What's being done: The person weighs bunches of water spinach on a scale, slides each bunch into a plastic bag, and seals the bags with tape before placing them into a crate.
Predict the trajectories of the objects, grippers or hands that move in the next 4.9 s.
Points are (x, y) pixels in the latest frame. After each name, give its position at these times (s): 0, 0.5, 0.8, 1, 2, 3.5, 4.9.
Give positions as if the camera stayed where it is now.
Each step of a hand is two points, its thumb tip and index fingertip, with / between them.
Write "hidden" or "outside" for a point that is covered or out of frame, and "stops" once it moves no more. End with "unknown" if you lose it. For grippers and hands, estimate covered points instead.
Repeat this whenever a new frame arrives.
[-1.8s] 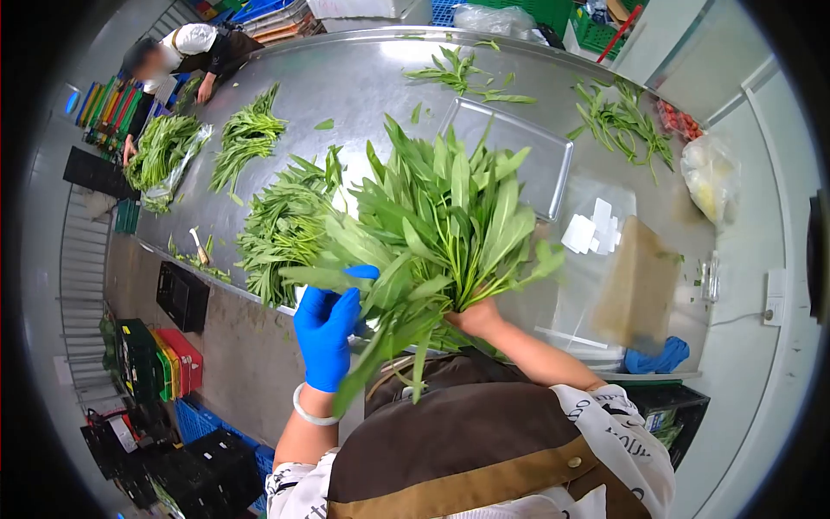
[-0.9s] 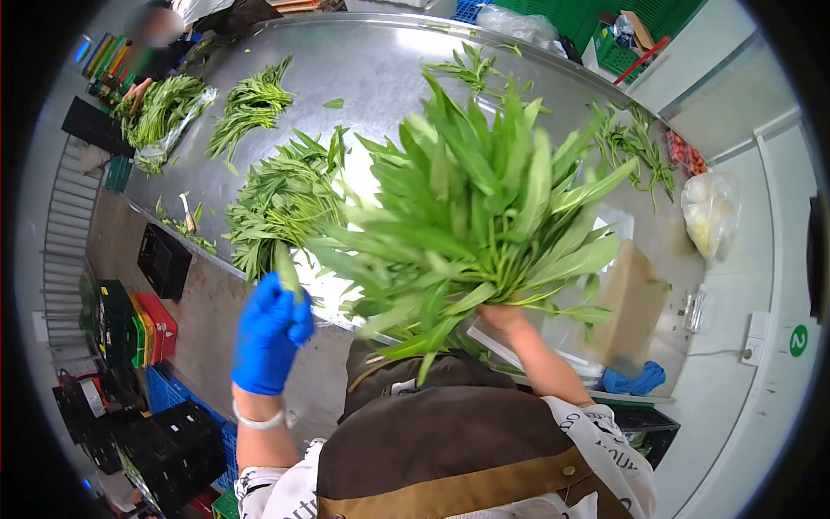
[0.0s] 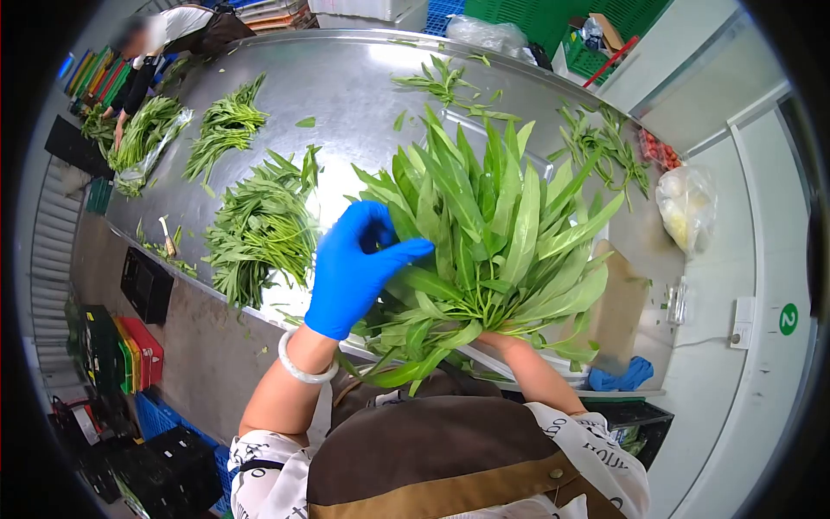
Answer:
large bunch of water spinach: (482, 247) (479, 247) (464, 287) (446, 308) (427, 337) (483, 156) (480, 156)
left hand: (412, 243)/(390, 234) (356, 264)/(352, 255) (303, 304)/(305, 282) (283, 278)/(271, 241) (323, 255)/(331, 212) (386, 307)/(382, 304) (404, 312)/(404, 312)
right hand: (461, 324)/(461, 308) (465, 320)/(464, 305) (479, 303)/(479, 287) (479, 298)/(480, 281) (491, 297)/(496, 276) (496, 187)/(508, 184) (570, 322)/(579, 318)

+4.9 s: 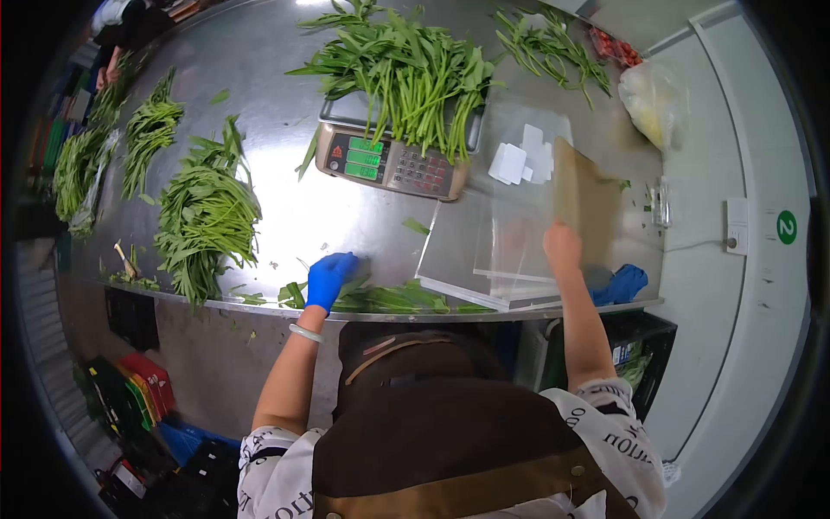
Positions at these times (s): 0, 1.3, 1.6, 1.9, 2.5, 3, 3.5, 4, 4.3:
large bunch of water spinach: (405, 80) (405, 80) (405, 80) (405, 80) (405, 80) (405, 80) (405, 80) (415, 54) (544, 113)
tan translucent wrapping sheet: (586, 208) (532, 210) stops
few stalks of water spinach: hidden hidden hidden (273, 119) (266, 124) (420, 6) hidden hidden hidden
medium bunch of water spinach: hidden (219, 179) (267, 154) (268, 149) (268, 149) (268, 149) (268, 149) hidden hidden
pile of water spinach: (207, 218) (175, 233) (200, 228) (236, 193) stops
left hand: (352, 260)/(355, 261) (191, 227)/(192, 223) (213, 237)/(216, 236) (225, 276)/(230, 278) (281, 180)/(282, 166) (280, 186)/(279, 181) (286, 149)/(294, 141) (411, 68)/(403, 73) (546, 163)/(526, 143)
right hand: (545, 235)/(555, 230) (204, 209)/(212, 184) (264, 183)/(277, 169) (278, 149)/(286, 148) (289, 162)/(294, 149) (418, 77)/(438, 73) (478, 123)/(489, 124) (421, 87)/(445, 78) (546, 190)/(570, 172)

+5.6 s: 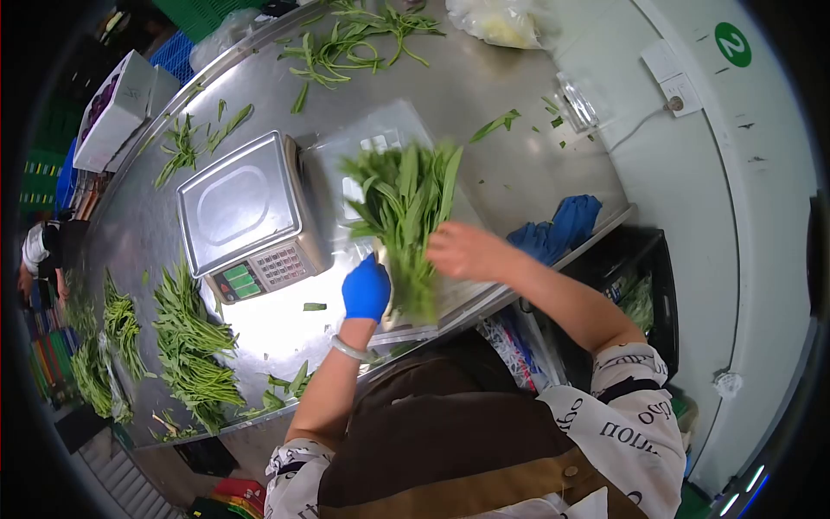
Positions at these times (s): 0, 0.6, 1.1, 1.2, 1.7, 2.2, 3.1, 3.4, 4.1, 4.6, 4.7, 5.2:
large bunch of water spinach: (406, 214) (438, 259) (427, 264) (425, 266) (430, 242) (510, 336) (456, 304) (435, 277) (395, 337) (382, 366) (375, 350) (380, 339)
tan translucent wrapping sheet: (434, 266) (410, 255) (407, 260) (407, 260) (412, 240) (510, 326) (433, 285) (422, 258) (391, 297) (397, 315) (395, 284) (424, 263)
clear plastic bag with label: hidden (380, 219) (380, 219) (380, 219) (380, 219) (402, 226) (455, 263) (417, 246) (379, 352) (363, 423) (359, 404) (365, 375)
left hand: (379, 268)/(375, 257) (373, 307)/(372, 286) (382, 313)/(367, 276) (384, 313)/(370, 277) (369, 321)/(367, 303) (413, 265)/(412, 261) (485, 312)/(499, 299) (411, 276)/(419, 265) (355, 371)/(369, 356) (295, 390)/(318, 400) (293, 371)/(317, 387) (309, 366)/(342, 391)
right hand: (450, 262)/(450, 259) (395, 308)/(397, 304) (416, 280)/(417, 272) (417, 285)/(416, 272) (425, 274)/(404, 232) (521, 354)/(516, 319) (466, 282)/(452, 276) (446, 269)/(446, 251) (428, 369)/(441, 361) (434, 402)/(446, 399) (435, 376)/(449, 381) (351, 432)/(368, 437)

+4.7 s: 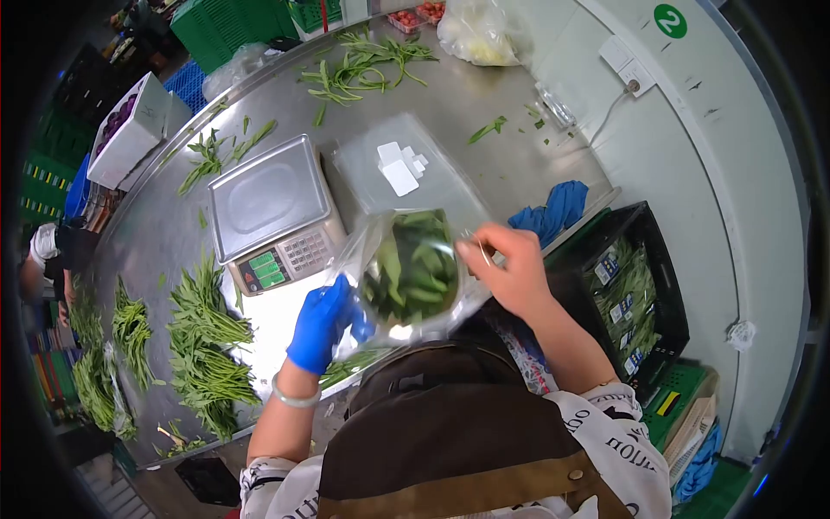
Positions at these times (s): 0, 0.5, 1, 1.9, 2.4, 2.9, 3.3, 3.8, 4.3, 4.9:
large bunch of water spinach: (410, 269) (415, 257) (404, 254) (401, 270) (407, 290) (418, 306) (421, 314) stops
tan translucent wrapping sheet: (412, 266) (438, 244) (444, 223) (463, 128) (454, 141) stops
clear plastic bag with label: (406, 276) (398, 276) (348, 311) (359, 363) (427, 339) (439, 344) (446, 351) (445, 357) (433, 346) (437, 342)
left hand: (337, 283)/(356, 307) (351, 282)/(378, 318) (344, 279)/(381, 319) (339, 302)/(355, 345) (412, 386)/(420, 386) (418, 401)/(425, 398) (416, 402)/(421, 399) (411, 404)/(417, 400) (403, 408)/(409, 401) (393, 384)/(401, 378)
right hand: (468, 248)/(479, 260) (394, 324)/(413, 319) (367, 315)/(381, 314) (434, 244)/(433, 227) (496, 350)/(498, 348) (499, 371)/(495, 360) (432, 418)/(433, 412) (427, 415)/(427, 411) (530, 395)/(526, 390) (482, 340)/(485, 339)

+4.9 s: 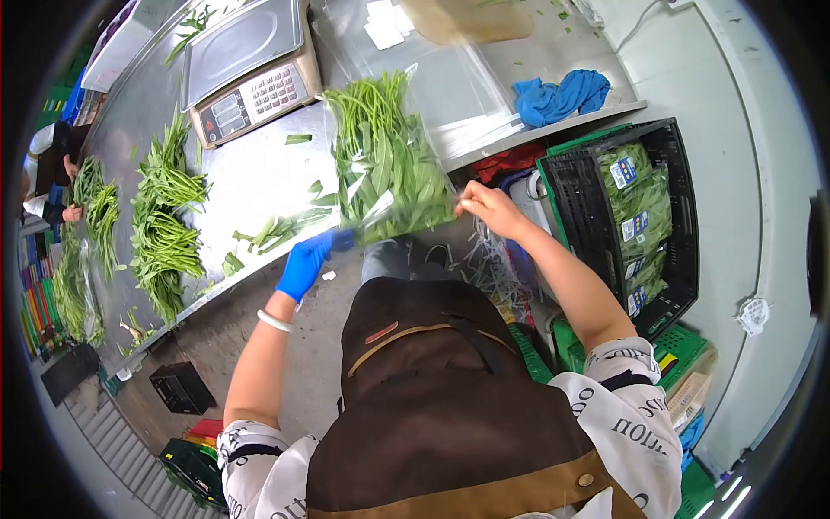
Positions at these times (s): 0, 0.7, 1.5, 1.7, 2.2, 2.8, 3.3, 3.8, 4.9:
large bunch of water spinach: (386, 158) (385, 159) (400, 111) (485, 91) (705, 198) (656, 254) (663, 230) (667, 234) hidden
clear plastic bag with label: (386, 158) (384, 151) (413, 86) (554, 80) (744, 226) (660, 255) (666, 230) (667, 234) hidden
medium bunch of water spinach: hidden hidden hidden hidden hidden hidden hidden (147, 175) (121, 174)
left hand: (335, 241)/(348, 237) (340, 211)/(342, 226) (320, 155)/(334, 151) (341, 110)/(337, 81) (639, 160)/(631, 153) (566, 176)/(563, 156) (500, 200)/(493, 185) (322, 240)/(338, 236) (176, 281)/(179, 276)
right hand: (461, 204)/(465, 205) (445, 154)/(452, 141) (470, 148)/(455, 120) (570, 121)/(570, 90) (664, 242)/(674, 212) (635, 271)/(641, 277) (622, 254)/(651, 237) (510, 168)/(503, 149) (160, 191)/(160, 173)

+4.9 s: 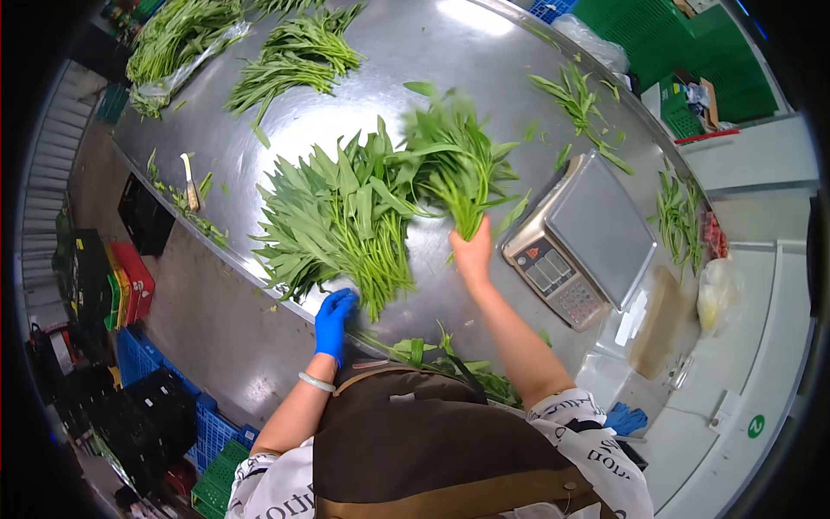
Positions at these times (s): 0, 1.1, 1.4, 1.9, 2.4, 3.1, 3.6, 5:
medium bunch of water spinach: (454, 162) (430, 167) (429, 168) (496, 142) (461, 194) (615, 212) stops
pile of water spinach: (335, 221) (335, 221) (335, 221) (335, 221) (335, 221) (335, 221) (342, 222) (347, 236)
left hand: (350, 302)/(351, 292) (413, 269)/(411, 255) (424, 246)/(421, 236) (430, 213)/(434, 221) (439, 235)/(447, 241) (365, 284)/(359, 277) (372, 264)/(373, 253) (382, 291)/(386, 278)
right hand: (449, 235)/(465, 217) (429, 226)/(451, 219) (432, 229)/(445, 218) (498, 208)/(508, 185) (478, 248)/(498, 228) (611, 262)/(640, 253) (392, 269)/(397, 255) (435, 269)/(436, 262)

